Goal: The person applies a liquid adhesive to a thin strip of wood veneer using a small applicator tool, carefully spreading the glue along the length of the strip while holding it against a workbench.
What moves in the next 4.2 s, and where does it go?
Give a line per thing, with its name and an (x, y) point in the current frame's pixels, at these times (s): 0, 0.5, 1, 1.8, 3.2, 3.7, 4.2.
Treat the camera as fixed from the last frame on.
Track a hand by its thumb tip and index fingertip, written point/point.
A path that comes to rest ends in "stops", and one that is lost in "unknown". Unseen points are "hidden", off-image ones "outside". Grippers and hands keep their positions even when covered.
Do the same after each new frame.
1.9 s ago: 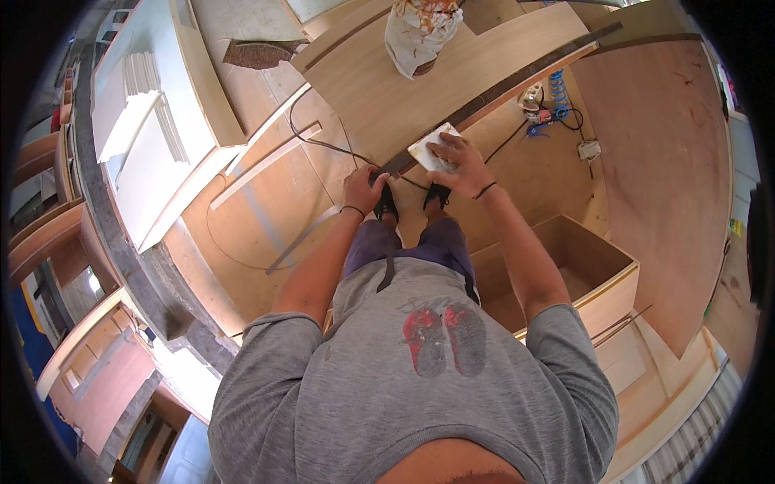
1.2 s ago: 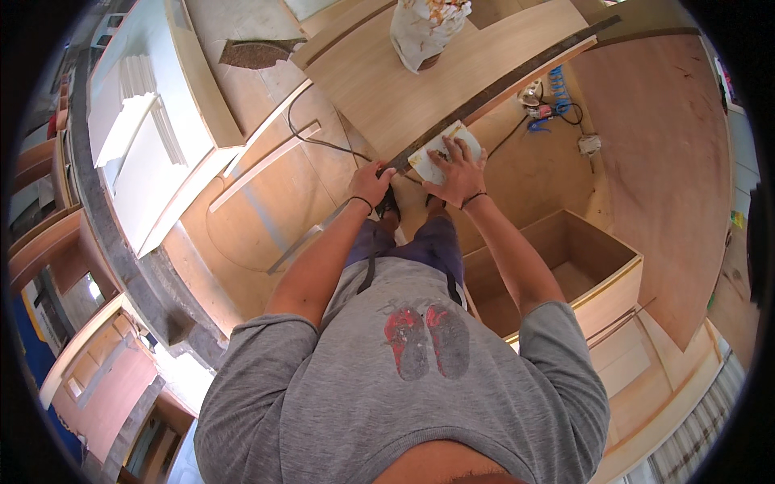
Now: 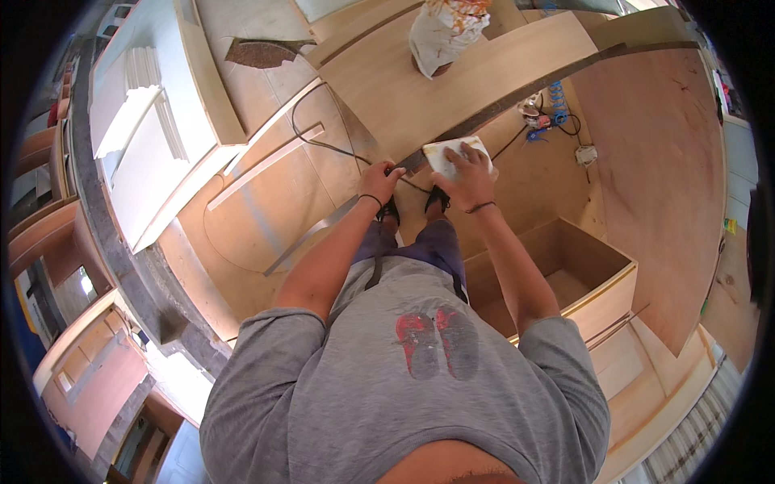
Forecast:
long dark veneer strip: (414, 160) (422, 134) (464, 105) (498, 161) (462, 116) (473, 95) (456, 110)
white glue spreader: (458, 159) (488, 181) (517, 237) (612, 163) (559, 80) (578, 139) (594, 150)
left hand: (404, 169)/(391, 169) (414, 143)/(399, 142) (446, 118)/(434, 117) (463, 185)/(450, 174) (401, 169)/(383, 154) (422, 145)/(405, 127) (434, 144)/(398, 112)
right hand: (434, 177)/(447, 149) (518, 180)/(492, 163) (549, 254)/(527, 224) (647, 200)/(637, 147) (590, 80)/(562, 59) (608, 144)/(586, 121) (630, 161)/(603, 127)

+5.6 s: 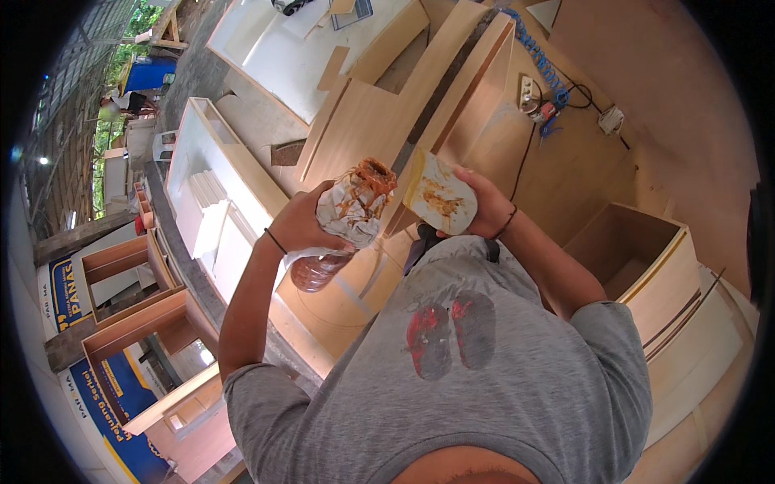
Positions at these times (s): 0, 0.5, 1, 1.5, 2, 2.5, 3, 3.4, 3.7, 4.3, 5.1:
long dark veneer strip: (409, 145) (409, 145) (409, 145) (409, 145) (409, 145) (409, 145) (409, 145) (409, 145) (409, 145) (416, 142) (424, 133)
white glue spreader: (440, 194) (430, 210) (424, 213) (419, 213) (411, 218) (418, 191) (501, 188) (567, 228) (565, 221) (562, 204) (465, 140)
paper-wrapped glue bottle: (346, 218) (337, 228) (338, 230) (335, 229) (330, 234) (328, 238) (313, 186) (308, 161) (303, 167) stops
left hand: (346, 247)/(342, 185) (327, 259)/(335, 199) (327, 260)/(333, 200) (325, 261)/(328, 205) (319, 258)/(323, 205) (335, 252)/(339, 195) (352, 185)/(321, 148) (352, 148)/(310, 141) (363, 180)/(328, 180) (423, 173)/(416, 160) (445, 161)/(437, 150)
right hand: (458, 167)/(426, 180) (433, 180)/(410, 207) (424, 184)/(408, 215) (415, 184)/(399, 217) (410, 186)/(392, 218) (438, 168)/(401, 181) (590, 205)/(526, 151) (631, 269)/(599, 197) (627, 262)/(594, 192) (615, 216)/(574, 176) (473, 163)/(466, 134)

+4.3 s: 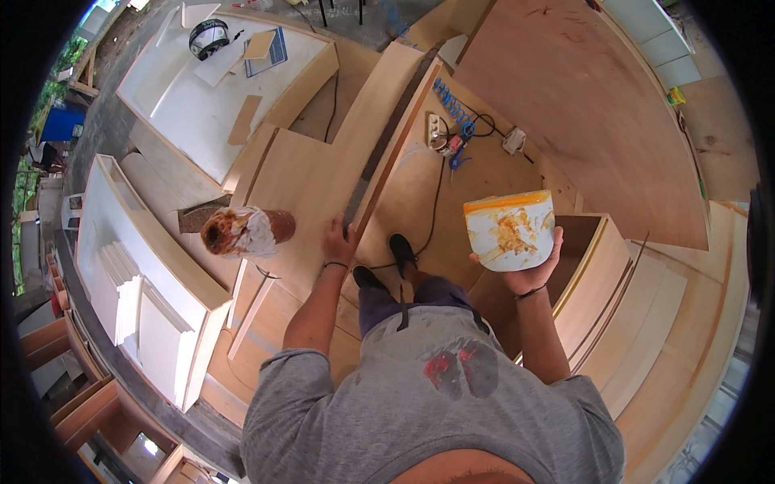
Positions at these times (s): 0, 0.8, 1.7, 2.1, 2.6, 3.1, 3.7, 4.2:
long dark veneer strip: (360, 194) (369, 183) (357, 200) (355, 204) (355, 204) (354, 202) (354, 201) (339, 235)
white glue spreader: (511, 231) (403, 186) (395, 187) (392, 181) (393, 180) (396, 179) (402, 189) (376, 216)
left hand: (352, 226)/(342, 213) (375, 210)/(364, 199) (368, 227)/(358, 218) (368, 226)/(359, 216) (368, 226)/(359, 216) (367, 226)/(359, 217) (368, 225)/(359, 215) (361, 250)/(350, 237)
right hand: (562, 230)/(518, 203) (416, 208)/(401, 180) (394, 219)/(387, 190) (392, 214)/(384, 185) (393, 211)/(383, 183) (396, 211)/(386, 184) (403, 220)/(393, 192) (384, 239)/(372, 213)

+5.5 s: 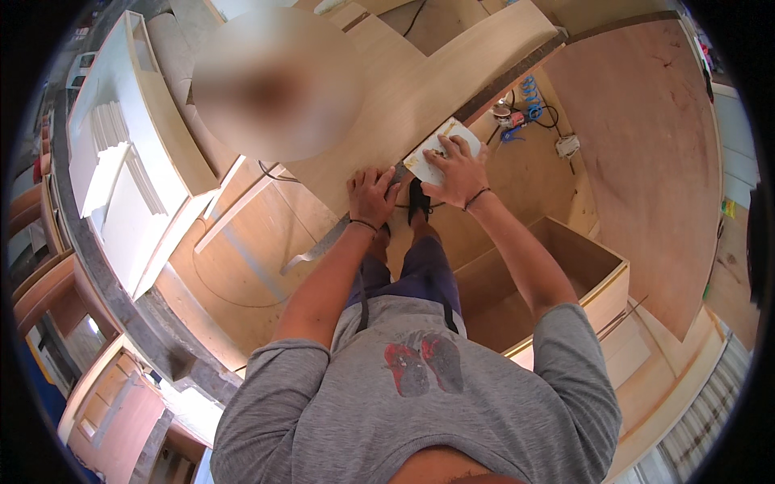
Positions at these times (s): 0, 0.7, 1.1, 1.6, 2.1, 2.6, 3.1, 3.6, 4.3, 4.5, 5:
long dark veneer strip: (402, 168) (414, 155) (423, 149) (390, 179) (391, 180) (390, 178) (400, 170) (411, 156) (380, 191) stops
white glue spreader: (442, 152) (459, 163) (454, 156) (430, 170) (433, 172) (432, 166) (447, 175) (442, 167) (420, 175) stops
left hand: (397, 186)/(392, 169) (399, 183)/(395, 167) (416, 172)/(411, 153) (383, 203)/(373, 187) (385, 201)/(377, 186) (385, 200)/(377, 185) (385, 198)/(377, 183) (407, 177)/(399, 160) (375, 206)/(368, 190) stops
right hand: (428, 188)/(427, 154) (445, 192)/(449, 159) (465, 151)/(451, 139) (422, 200)/(420, 166) (420, 205)/(419, 172) (418, 201)/(418, 168) (429, 206)/(433, 175) (452, 166)/(437, 152) (406, 209)/(406, 176) stops

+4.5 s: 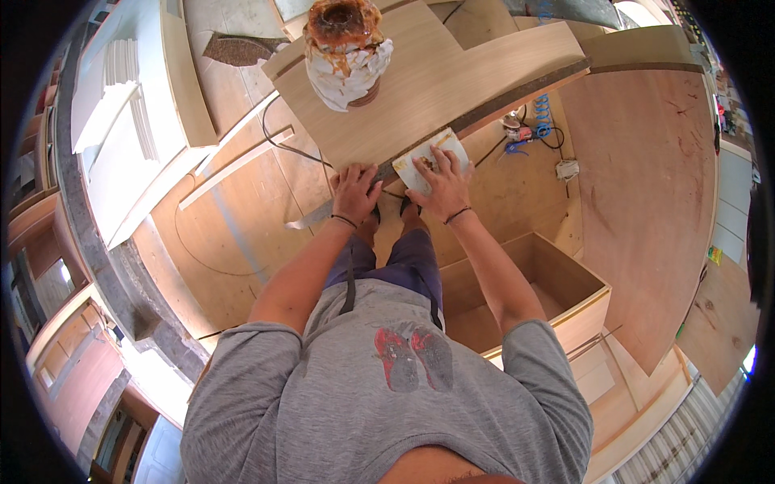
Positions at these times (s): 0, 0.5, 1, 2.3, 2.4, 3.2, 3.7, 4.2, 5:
long dark veneer strip: (387, 169) (388, 168) (395, 163) (381, 174) (381, 175) (386, 171) (399, 160) (412, 153) (372, 182)
white glue spreader: (431, 162) (433, 160) (448, 171) (421, 166) (421, 166) (428, 165) (443, 173) (451, 156) (419, 175)
left hand: (379, 185)/(375, 167) (380, 185)/(375, 168) (380, 184)/(377, 167) (379, 186)/(373, 170) (378, 186)/(374, 170) (379, 186)/(373, 171) (388, 179)/(382, 163) (394, 173)/(387, 156) (359, 197)/(350, 186)
right hand: (411, 193)/(416, 162) (414, 189)/(419, 158) (428, 195)/(434, 166) (403, 197)/(409, 165) (403, 197)/(408, 166) (410, 195)/(416, 164) (427, 193)/(437, 160) (464, 153)/(449, 144) (404, 206)/(410, 173)

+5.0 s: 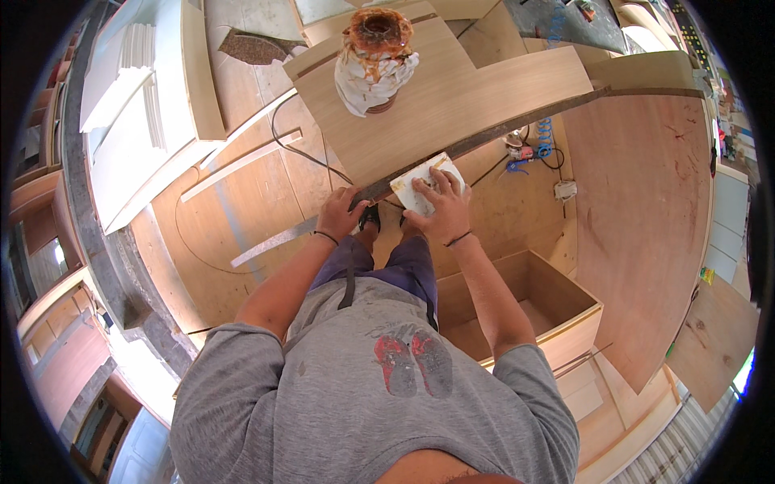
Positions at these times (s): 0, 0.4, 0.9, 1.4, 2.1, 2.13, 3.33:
long dark veneer strip: (380, 188) (381, 189) (382, 189) (380, 188) (379, 186) (379, 185) (396, 175)
white glue spreader: (426, 184) (427, 182) (428, 181) (422, 181) (418, 190) (418, 189) (471, 195)
right hand: (411, 213)/(418, 182) (404, 211)/(412, 181) (404, 209)/(415, 181) (401, 210)/(409, 181) (395, 217)/(402, 187) (395, 216)/(403, 186) (467, 189)/(458, 183)

